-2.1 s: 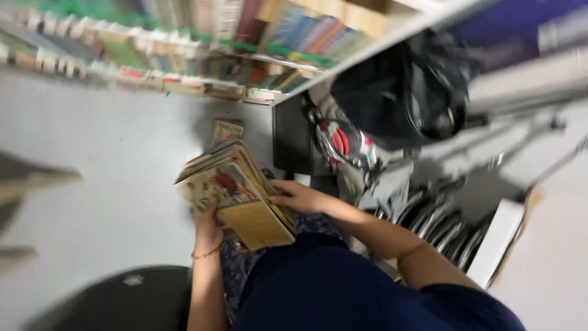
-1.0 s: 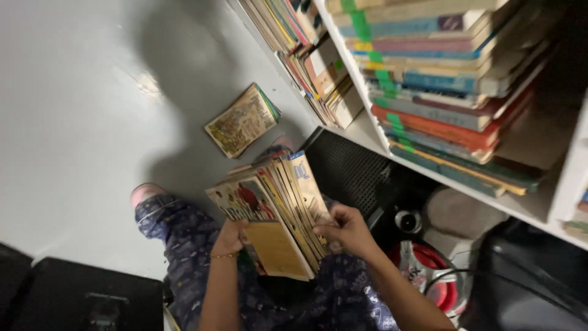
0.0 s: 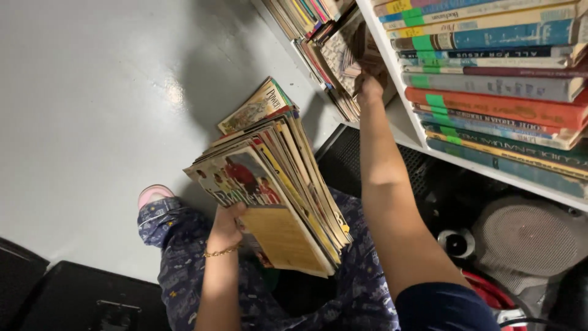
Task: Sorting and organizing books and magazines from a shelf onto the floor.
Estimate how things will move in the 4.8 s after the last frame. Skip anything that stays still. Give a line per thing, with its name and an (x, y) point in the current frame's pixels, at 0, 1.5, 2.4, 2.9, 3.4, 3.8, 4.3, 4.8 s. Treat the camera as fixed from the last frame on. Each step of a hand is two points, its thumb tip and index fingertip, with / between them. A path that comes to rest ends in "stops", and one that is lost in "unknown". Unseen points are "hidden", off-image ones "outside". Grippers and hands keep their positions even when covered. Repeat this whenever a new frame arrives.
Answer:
stack of magazines with yellow front cover: (271, 195) (237, 203) (174, 252) (227, 201) (217, 198) (228, 203) (196, 229) (217, 238)
Marathon Champ magazine: hidden hidden hidden hidden (215, 298) (296, 103) (345, 61) (338, 57)
left hand: (244, 204)/(239, 189) (226, 216)/(213, 192) (151, 234)/(168, 242) (202, 200)/(206, 185) (193, 202)/(200, 188) (196, 213)/(201, 203) (158, 238)/(188, 214) (174, 244)/(192, 226)
right hand: (361, 70)/(362, 66) (299, 196)/(285, 187) (201, 272)/(203, 260) (281, 193)/(275, 191) (273, 183)/(294, 177) (332, 93)/(330, 81) (371, 64)/(377, 57) (350, 62)/(378, 53)

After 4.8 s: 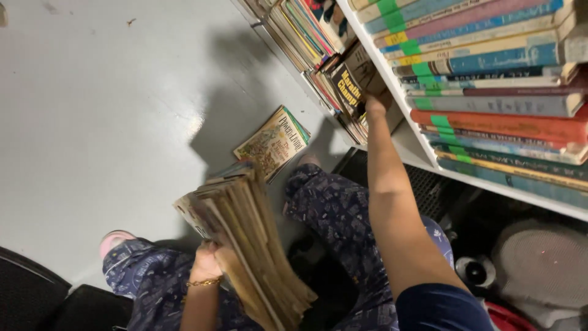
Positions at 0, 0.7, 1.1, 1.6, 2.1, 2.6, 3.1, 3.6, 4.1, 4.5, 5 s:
stack of magazines with yellow front cover: (246, 244) (254, 245) (255, 219) (244, 213) (250, 210) (252, 209) (248, 216) (250, 219) (256, 224) (255, 229) (258, 230)
yellow Storms magazine: hidden hidden hidden hidden hidden hidden (309, 141) (369, 99) (365, 71) stops
olive Living magazine, Mending the Broken: hidden hidden hidden hidden (298, 165) (287, 170) (286, 177) (277, 183) (297, 190) (296, 192) (301, 196)
left hand: (209, 248)/(225, 232) (225, 252)/(228, 235) (227, 234)/(230, 212) (222, 220)/(222, 209) (226, 221)/(230, 208) (221, 221)/(232, 213) (220, 231)/(229, 209) (217, 232)/(221, 207) (223, 238)/(236, 220) (223, 240)/(236, 225) (228, 243)/(238, 222)
right hand: (363, 87)/(389, 79) (363, 79)/(397, 71) (311, 126)/(306, 119) (295, 213)/(286, 207) (321, 188)/(317, 188) (313, 203)/(304, 190) (327, 149)/(324, 137) (384, 105)/(385, 97) (382, 79)/(393, 72) (367, 74)/(395, 67) (366, 75)/(376, 69)

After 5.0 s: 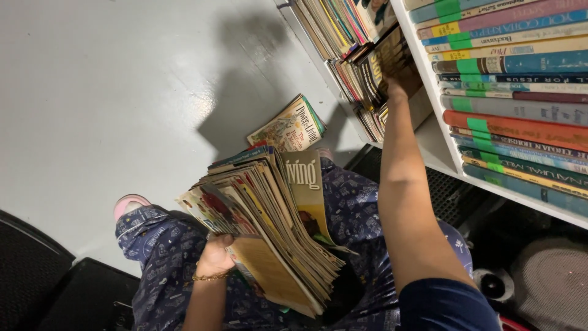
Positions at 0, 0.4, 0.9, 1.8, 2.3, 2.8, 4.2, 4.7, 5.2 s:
stack of magazines with yellow front cover: (260, 228) (260, 231) (264, 204) (260, 193) (254, 215) (255, 219) (251, 180) (279, 160) (307, 159)
yellow Storms magazine: (384, 66) (382, 66) (396, 70) (396, 70) (396, 70) hidden hidden hidden hidden
olive Living magazine, Mending the Broken: (308, 196) (310, 199) (311, 168) (354, 147) (398, 93) (388, 62) (391, 73) (384, 88) (384, 88)
left hand: (228, 239)/(240, 217) (228, 239)/(238, 221) (237, 219)/(238, 200) (236, 209)/(235, 194) (226, 217)/(236, 209) (213, 259)/(228, 249) (226, 196)/(244, 186) (260, 178)/(270, 170) (278, 165)/(287, 154)
right hand: (384, 72)/(396, 66) (382, 70)/(389, 70) (348, 126)/(326, 129) (355, 136)/(349, 119) (408, 93)/(412, 82) (396, 63)/(412, 49) (381, 88)/(390, 90) (366, 101)/(371, 101) (363, 181)/(357, 178)

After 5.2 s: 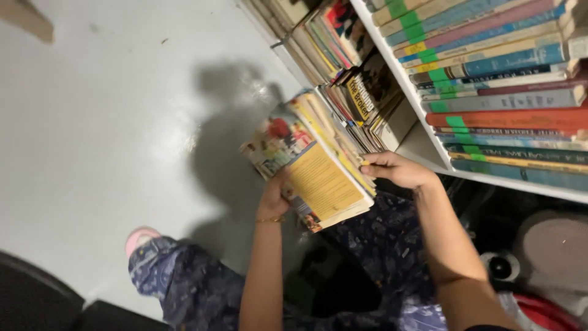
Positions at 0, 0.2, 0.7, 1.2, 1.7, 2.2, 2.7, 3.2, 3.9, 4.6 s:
stack of magazines with yellow front cover: (311, 161) (311, 155) (317, 147) (324, 166) (321, 156) (330, 156) (331, 191) (307, 322) (490, 307) outside
Booth magazine with bearded man: hidden hidden (364, 118) (367, 104) (366, 84) (369, 82) (373, 105) (369, 89) stops
left hand: (284, 170)/(291, 160) (283, 164)/(286, 156) (282, 162)/(288, 165) (287, 177)/(304, 175) (288, 170)/(297, 181) (297, 171)/(301, 186) (290, 198)/(296, 200) (254, 322)/(278, 311) (497, 298)/(482, 269) outside
right hand: (364, 172)/(358, 172) (363, 165)/(356, 160) (384, 141)/(387, 137) (385, 125)/(388, 125) (384, 91)/(390, 86) (379, 91)/(381, 92) (370, 129)/(379, 134) (321, 310)/(322, 295) outside outside

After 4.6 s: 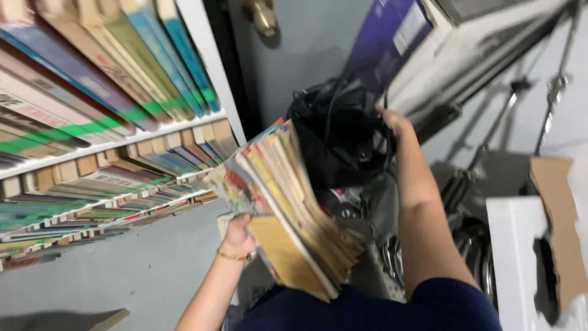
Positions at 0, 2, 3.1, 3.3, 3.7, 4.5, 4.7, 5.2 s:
stack of magazines with yellow front cover: (287, 211) outside (215, 252) (193, 283) outside outside outside outside
black leather handbag: (342, 133) (274, 194) (301, 247) outside outside outside (9, 321) outside
left hand: (247, 216)/(265, 199) outside (179, 275)/(205, 241) (159, 307)/(185, 274) outside outside outside outside
right hand: (379, 103)/(379, 111) (347, 112)/(346, 104) (424, 83)/(422, 90) (335, 212)/(329, 201) (200, 259)/(188, 261) (24, 276)/(26, 279) (59, 218)/(53, 216) (96, 249)/(97, 238)

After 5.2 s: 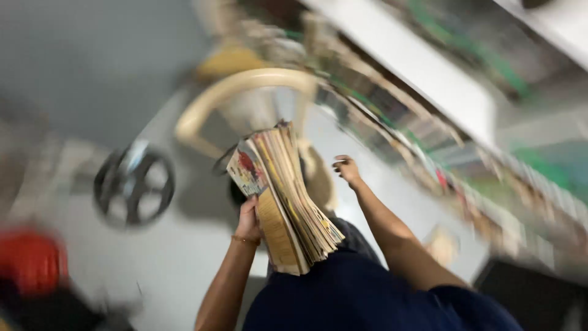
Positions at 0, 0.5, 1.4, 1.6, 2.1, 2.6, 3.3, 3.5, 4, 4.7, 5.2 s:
stack of magazines with yellow front cover: (283, 200) (255, 189) (432, 168) (439, 172) (470, 161) (495, 155) (500, 152) (490, 157) (492, 149) (501, 157) (494, 146)
silver and red boombox: (514, 210) (514, 210) (514, 210) (514, 210) (480, 198) (485, 197) (503, 188) (502, 192) (504, 194) (519, 200) (510, 188)
left hand: (254, 196)/(273, 189) (242, 165)/(262, 173) (422, 147)/(432, 162) (429, 152)/(437, 164) (463, 140)/(466, 155) (485, 134)/(488, 150) (484, 134)/(496, 147) (478, 138)/(483, 152) (482, 130)/(487, 145) (488, 138)/(494, 148) (481, 130)/(489, 140)
right hand: (334, 164)/(334, 158) (308, 228)/(307, 223) (503, 227)/(504, 223) (519, 199)/(518, 198) (523, 188)/(539, 185) (532, 189)/(538, 185) (526, 180)/(526, 183) (520, 183)/(518, 185) (525, 183)/(518, 178) (506, 168)/(507, 175) (498, 150)/(497, 157)

